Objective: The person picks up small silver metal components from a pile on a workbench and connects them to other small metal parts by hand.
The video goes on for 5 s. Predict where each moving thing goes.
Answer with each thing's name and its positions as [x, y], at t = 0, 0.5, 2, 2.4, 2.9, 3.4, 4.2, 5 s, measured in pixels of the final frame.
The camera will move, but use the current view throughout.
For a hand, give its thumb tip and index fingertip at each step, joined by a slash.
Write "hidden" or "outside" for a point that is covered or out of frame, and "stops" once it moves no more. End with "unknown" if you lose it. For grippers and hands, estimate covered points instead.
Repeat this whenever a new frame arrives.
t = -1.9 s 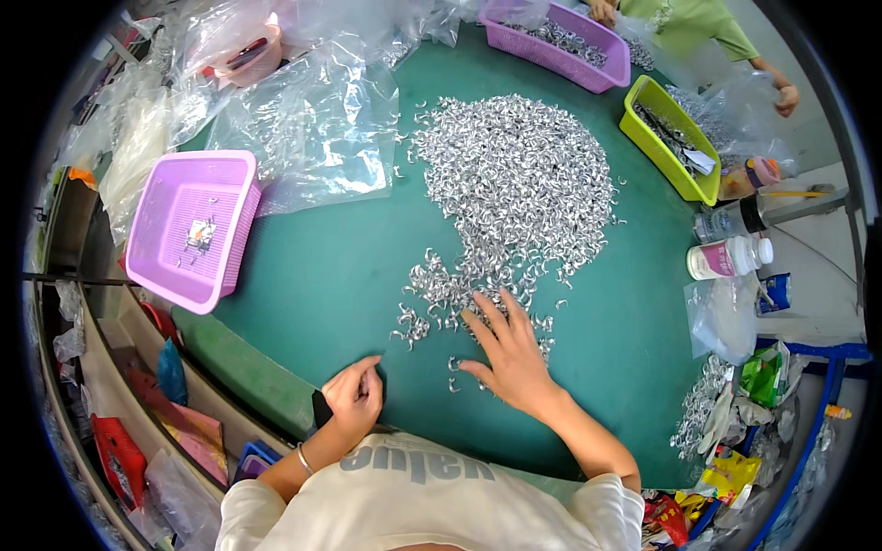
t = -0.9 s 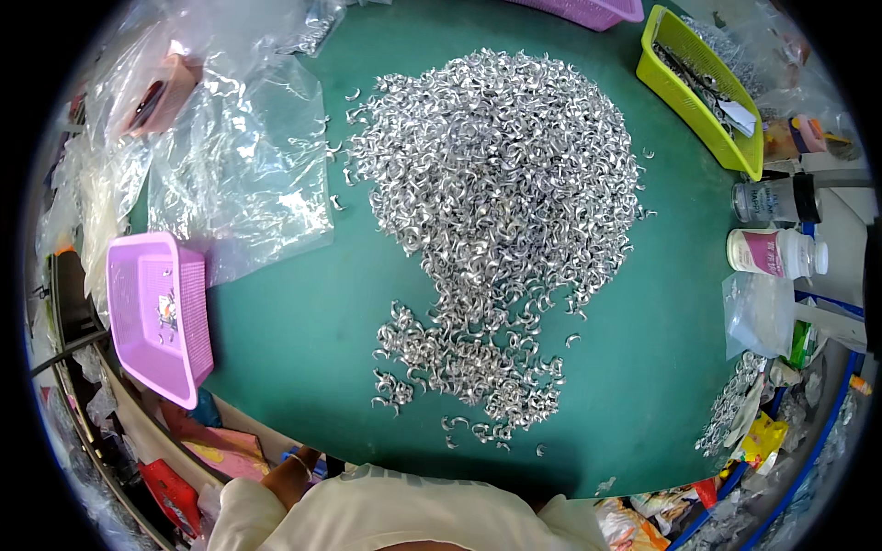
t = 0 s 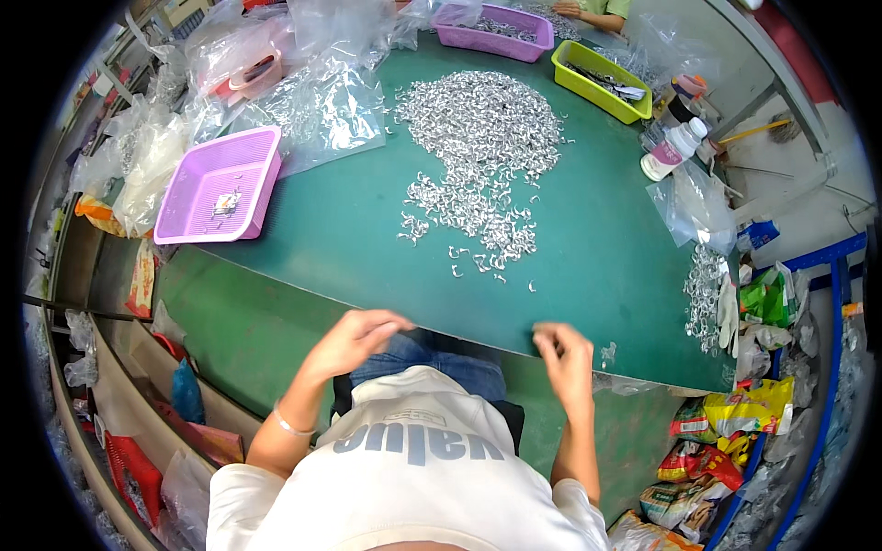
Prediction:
handful of small silver metal parts: hidden hidden [435, 261] [434, 260] [236, 214] [430, 266] [243, 207] [415, 257]
small curved silver metal part: hidden hidden hidden hidden [473, 234] [474, 260] hidden hidden
small curved silver metal part: hidden hidden hidden hidden hidden hidden [502, 234] [466, 257]
left hand: [397, 327]/[406, 331] [468, 306]/[476, 301] [465, 258]/[471, 242] [465, 252]/[469, 249] [253, 195]/[249, 190] [463, 263]/[468, 248] [271, 186]/[267, 184] [453, 257]/[458, 248]
right hand: [537, 339]/[539, 332] [543, 284]/[550, 277] [492, 254]/[496, 244] [482, 267]/[493, 250] [483, 241]/[481, 228] [476, 262]/[474, 255] [504, 246]/[507, 235] [467, 268]/[476, 255]

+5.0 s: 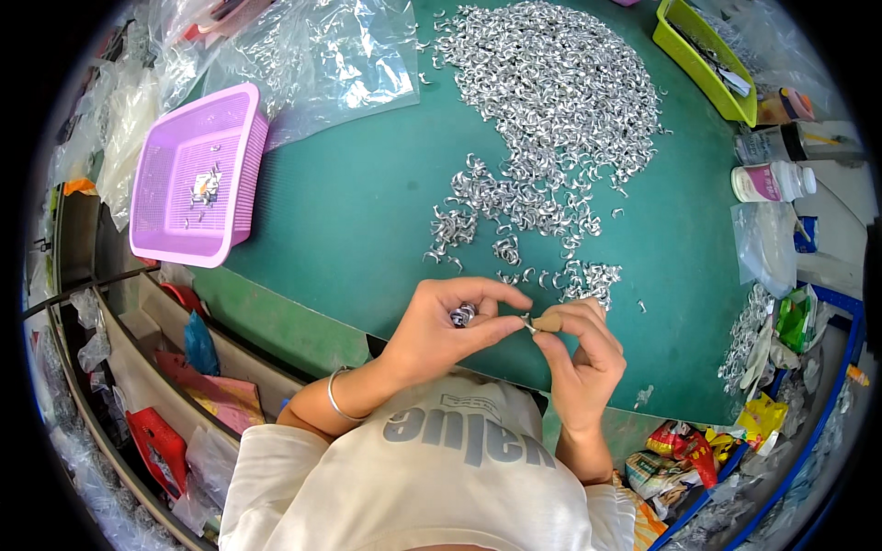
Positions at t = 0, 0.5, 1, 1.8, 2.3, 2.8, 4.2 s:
handful of small silver metal parts: [462, 315] [462, 332] [438, 321] [447, 336] [444, 350] [442, 357] hidden
small curved silver metal part: [529, 324] [531, 345] [509, 331] hidden hidden hidden hidden
small curved silver metal part: hidden hidden hidden [521, 342] [527, 355] [524, 361] hidden
left hand: [512, 324]/[521, 310] [514, 343]/[524, 330] [466, 311]/[475, 299] [502, 343]/[509, 329] [503, 367]/[512, 345] [502, 373]/[510, 351] [481, 294]/[485, 268]
right hand: [528, 335]/[543, 325] [524, 359]/[541, 342] [529, 347]/[542, 329] [516, 358]/[533, 339] [526, 363]/[540, 344] [525, 368]/[538, 351] [516, 282]/[519, 275]

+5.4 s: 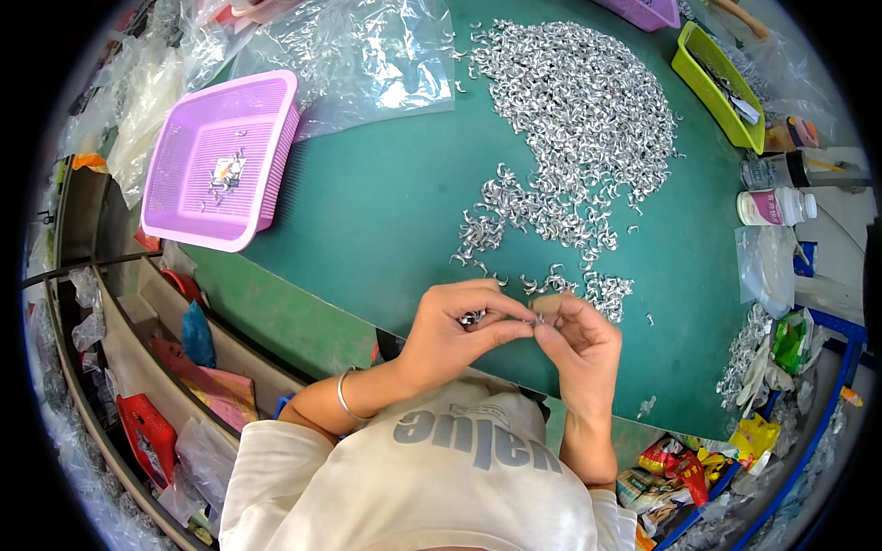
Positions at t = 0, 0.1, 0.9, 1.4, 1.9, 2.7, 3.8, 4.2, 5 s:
handful of small silver metal parts: [471, 318] [471, 322] [467, 341] [470, 315] [470, 294] [476, 327] [467, 328] [463, 328] [471, 333]
small curved silver metal part: [539, 321] [542, 327] [540, 353] hidden hidden hidden hidden hidden hidden
small curved silver metal part: hidden hidden hidden hidden [517, 289] [537, 324] [530, 334] [536, 327] [537, 338]
left hand: [522, 332]/[528, 313] [524, 334]/[530, 317] [517, 357]/[529, 339] [478, 290]/[488, 298] [508, 306]/[516, 277] [503, 343]/[524, 287] [489, 328]/[524, 313] [487, 330]/[522, 309] [507, 350]/[526, 320]
right hand: [532, 327]/[541, 309] [530, 335]/[542, 316] [525, 363]/[552, 349] [541, 269]/[553, 256] [526, 297]/[529, 294] [542, 330]/[534, 322] [543, 337]/[527, 334] [549, 332]/[531, 327] [547, 343]/[536, 341]

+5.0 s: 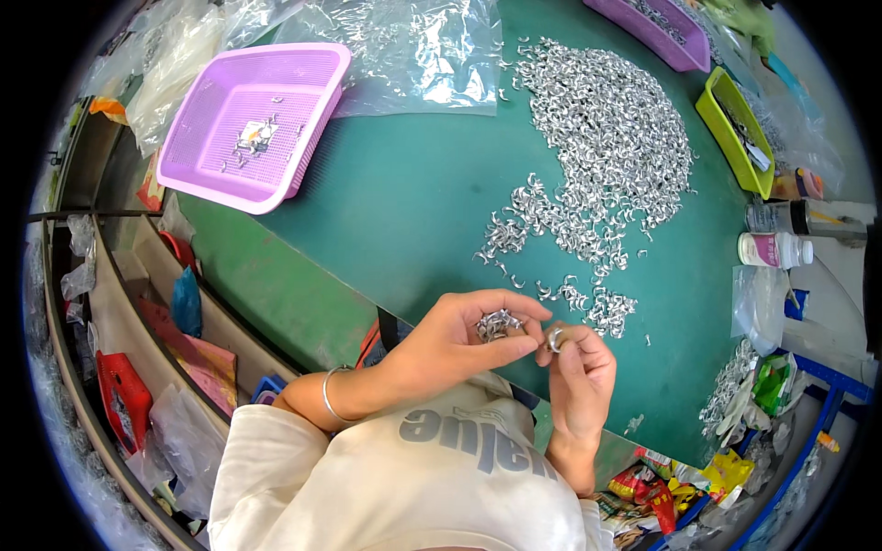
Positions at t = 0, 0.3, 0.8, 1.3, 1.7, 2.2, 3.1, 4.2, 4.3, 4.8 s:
handful of small silver metal parts: [496, 325] [500, 330] [500, 333] [494, 316] [473, 295] [474, 292] [475, 287] [342, 221] [253, 182] [365, 244]
small curved silver metal part: [554, 339] [543, 348] [548, 349] [530, 328] hidden hidden hidden hidden hidden hidden
small curved silver metal part: hidden hidden hidden hidden hidden hidden [518, 282] [399, 192] hidden hidden
left hand: [531, 344]/[548, 319] [532, 353]/[545, 338] [535, 347]/[542, 337] [518, 329]/[526, 320] [476, 275]/[490, 285] [493, 287]/[508, 298] [511, 292]/[516, 276] [376, 205]/[373, 190] [285, 151]/[280, 142] [518, 309]/[527, 291]
right hand: [563, 344]/[552, 341] [544, 356]/[547, 347] [534, 362]/[555, 342] [539, 344]/[552, 328] [578, 263]/[580, 242] [543, 300]/[551, 281] [548, 283]/[556, 271] [584, 309]/[594, 292] [581, 298]/[590, 281] [545, 304]/[552, 297]

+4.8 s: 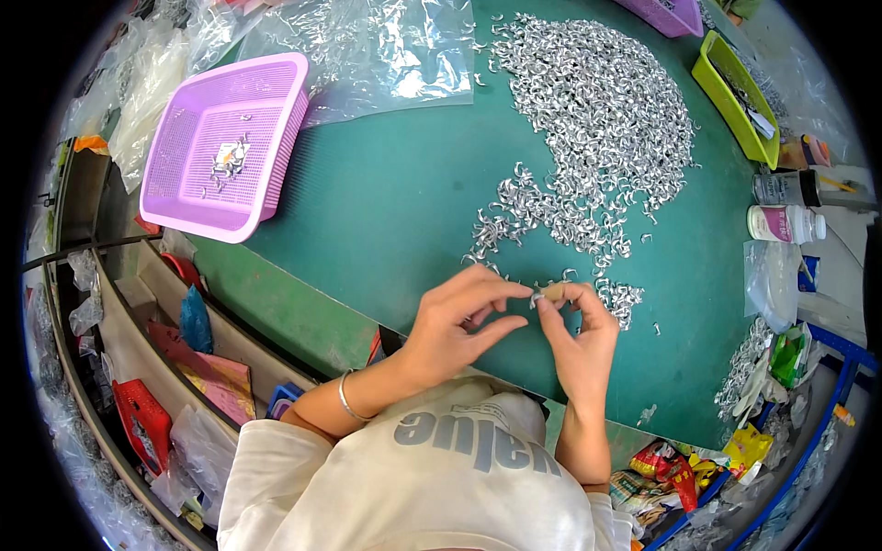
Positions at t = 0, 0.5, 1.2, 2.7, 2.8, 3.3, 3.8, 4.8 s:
handful of small silver metal parts: [340, 266] [491, 329] [488, 338] [460, 310] [467, 312] [488, 333] [488, 354] [497, 362]
small curved silver metal part: [536, 298] [547, 334] [536, 366] [504, 321] [515, 319] [541, 327] hidden hidden
small curved silver metal part: hidden hidden hidden [582, 332] [578, 332] [550, 347] [551, 371] [545, 383]
left hand: [513, 314]/[520, 295] [532, 338]/[535, 336] [526, 352]/[533, 355] [497, 314]/[502, 308] [500, 315]/[504, 310] [525, 344]/[533, 332] [528, 372]/[537, 361] [528, 377]/[541, 367]
right hand: [543, 304]/[550, 296] [544, 341]/[561, 318] [529, 372]/[551, 359] [586, 345]/[595, 335] [585, 340]/[592, 332] [551, 351]/[558, 341] [538, 386]/[556, 365] [534, 394]/[558, 382]

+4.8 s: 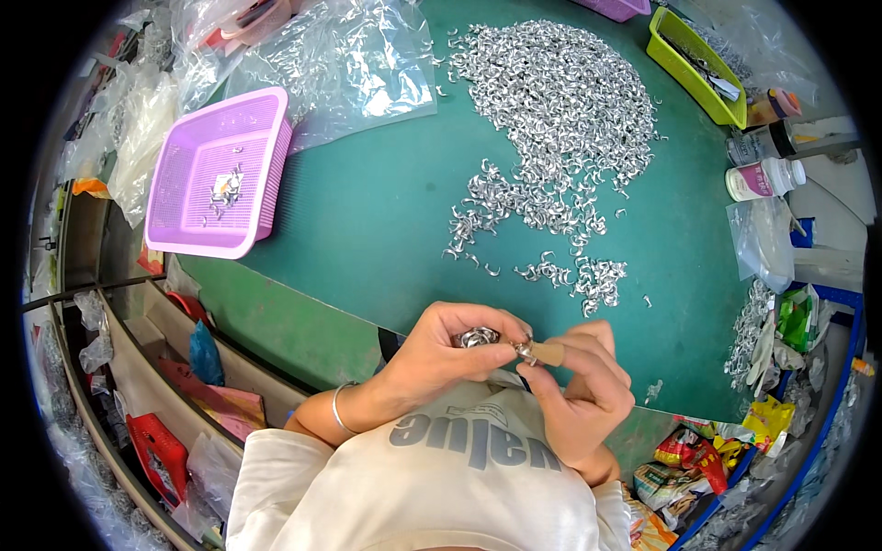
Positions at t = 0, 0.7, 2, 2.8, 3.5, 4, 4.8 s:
handful of small silver metal parts: [477, 337] [475, 342] [464, 335] [463, 325] [446, 310] [454, 334] [436, 311]
small curved silver metal part: [525, 353] [529, 355] [539, 346] [500, 323] hidden hidden hidden
small curved silver metal part: hidden hidden hidden hidden [493, 307] [513, 337] [486, 334]
left hand: [508, 349]/[521, 339] [507, 351]/[522, 349] [499, 336]/[514, 317] [483, 319]/[494, 319] [484, 310]/[487, 296] [498, 342]/[508, 328] [473, 323]/[477, 338]
right hand: [517, 366]/[536, 348] [527, 361]/[547, 349] [541, 346]/[551, 335] [509, 328]/[509, 319] [504, 310]/[506, 301] [508, 352]/[523, 330] [506, 327]/[515, 319]

